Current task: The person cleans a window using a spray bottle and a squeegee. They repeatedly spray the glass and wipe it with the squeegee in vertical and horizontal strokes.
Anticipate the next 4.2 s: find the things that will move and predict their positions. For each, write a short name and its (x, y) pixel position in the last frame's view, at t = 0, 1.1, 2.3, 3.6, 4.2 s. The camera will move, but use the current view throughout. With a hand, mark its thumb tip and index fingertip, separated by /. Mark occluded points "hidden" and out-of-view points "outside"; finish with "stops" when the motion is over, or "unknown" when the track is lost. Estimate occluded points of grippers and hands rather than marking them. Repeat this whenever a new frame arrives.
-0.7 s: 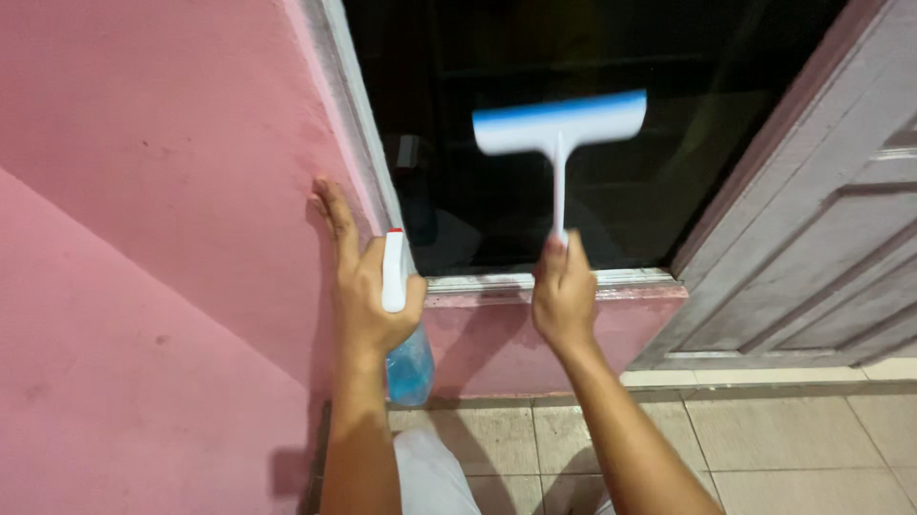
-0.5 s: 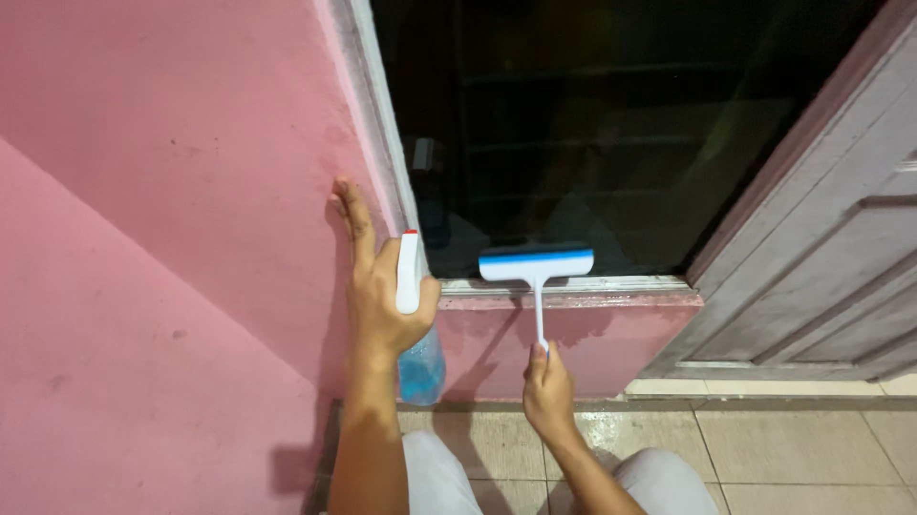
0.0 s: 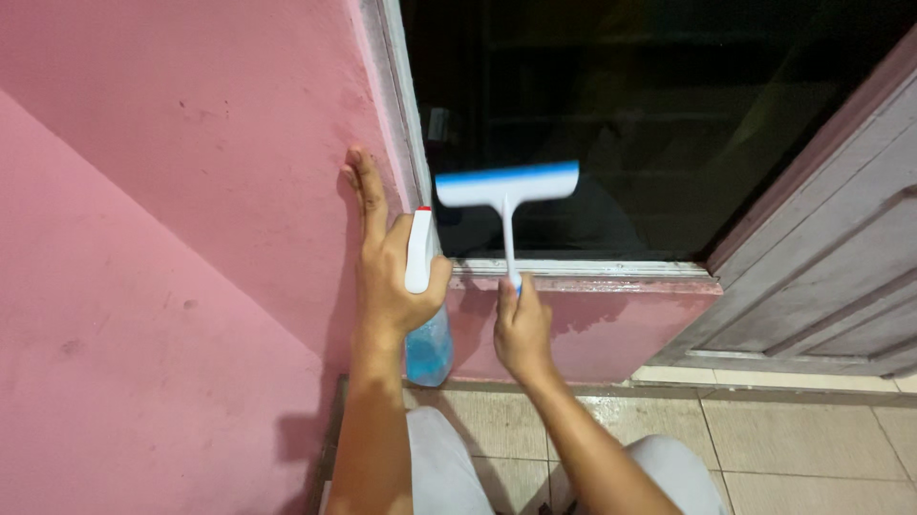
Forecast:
white and blue squeegee: (507, 205) (622, 213) (657, 245) (545, 154) (526, 94)
spray bottle of blue cleaner: (426, 306) (432, 297) (469, 329) (795, 294) (779, 277)
left hand: (434, 254)/(427, 234) (432, 247)/(429, 218) (476, 303)/(461, 239) (526, 222)/(512, 156) (522, 185)/(520, 111)
right hand: (503, 278)/(505, 292) (622, 283)/(606, 302) (650, 331)/(633, 329) (747, 262)/(769, 220) (749, 243)/(759, 217)

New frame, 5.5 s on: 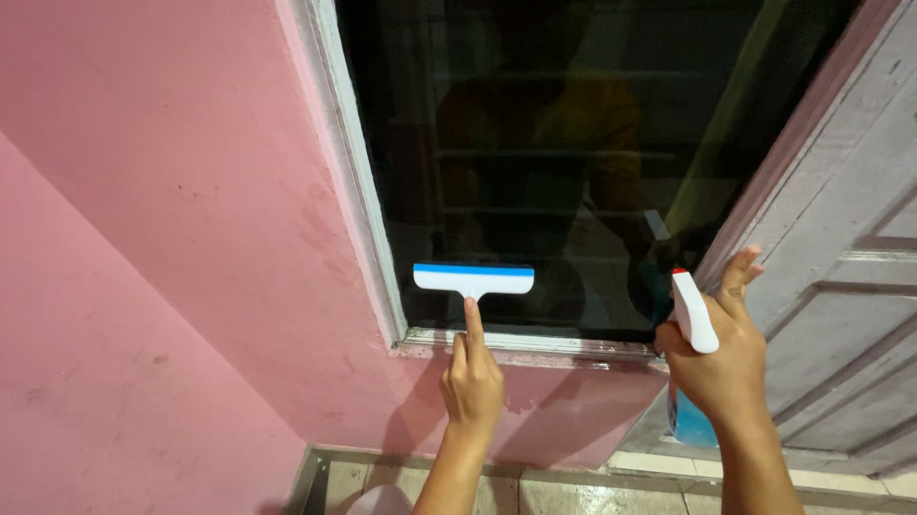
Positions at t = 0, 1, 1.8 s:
white and blue squeegee: (473, 293) (472, 325) (473, 345)
left hand: (476, 342)/(465, 302) (475, 371)/(464, 333) (478, 392)/(467, 352)

